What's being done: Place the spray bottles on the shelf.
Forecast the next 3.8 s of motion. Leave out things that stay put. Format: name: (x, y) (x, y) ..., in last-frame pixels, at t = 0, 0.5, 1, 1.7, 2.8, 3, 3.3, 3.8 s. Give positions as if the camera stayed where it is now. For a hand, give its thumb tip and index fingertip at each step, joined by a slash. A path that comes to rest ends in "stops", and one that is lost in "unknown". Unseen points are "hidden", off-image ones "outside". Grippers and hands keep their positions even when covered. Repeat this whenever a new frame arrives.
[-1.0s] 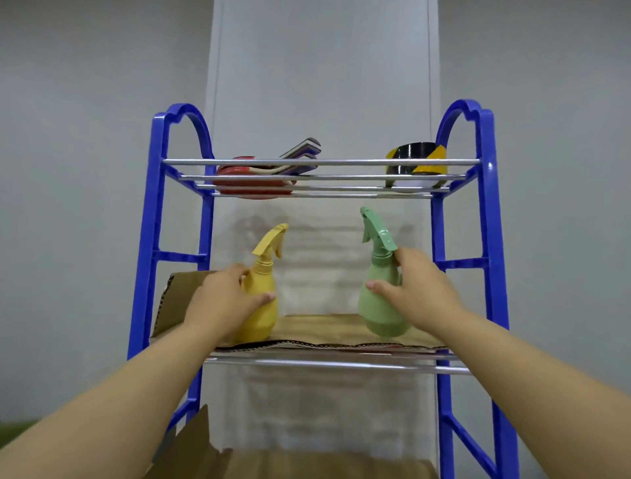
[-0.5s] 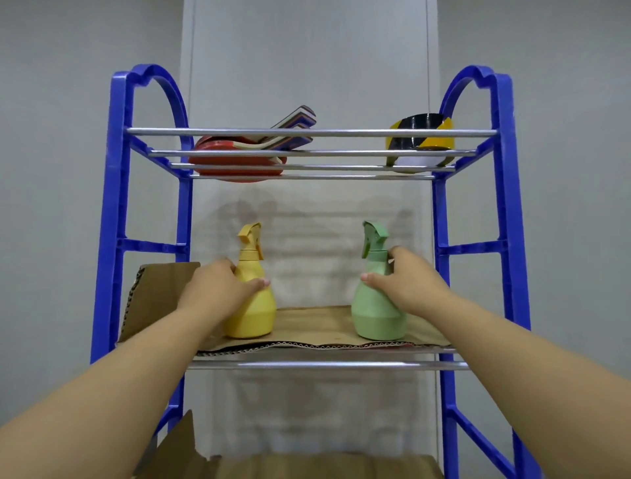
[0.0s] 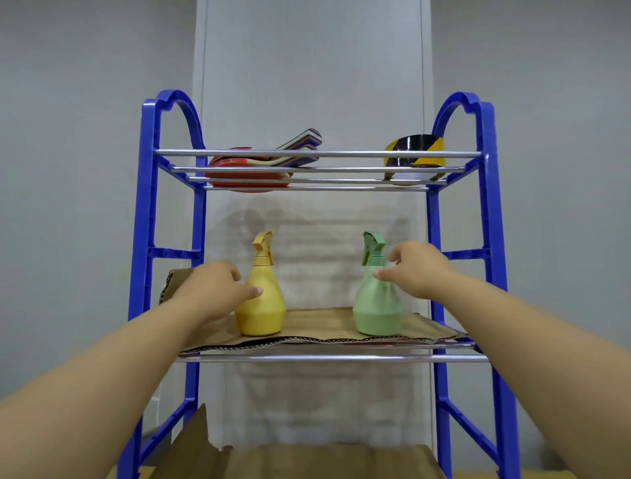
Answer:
left hand: (263, 287)/(240, 278) (239, 393)/(218, 387) outside outside outside outside outside outside
right hand: (372, 270)/(391, 267) (386, 374)/(403, 362) outside outside outside outside outside outside

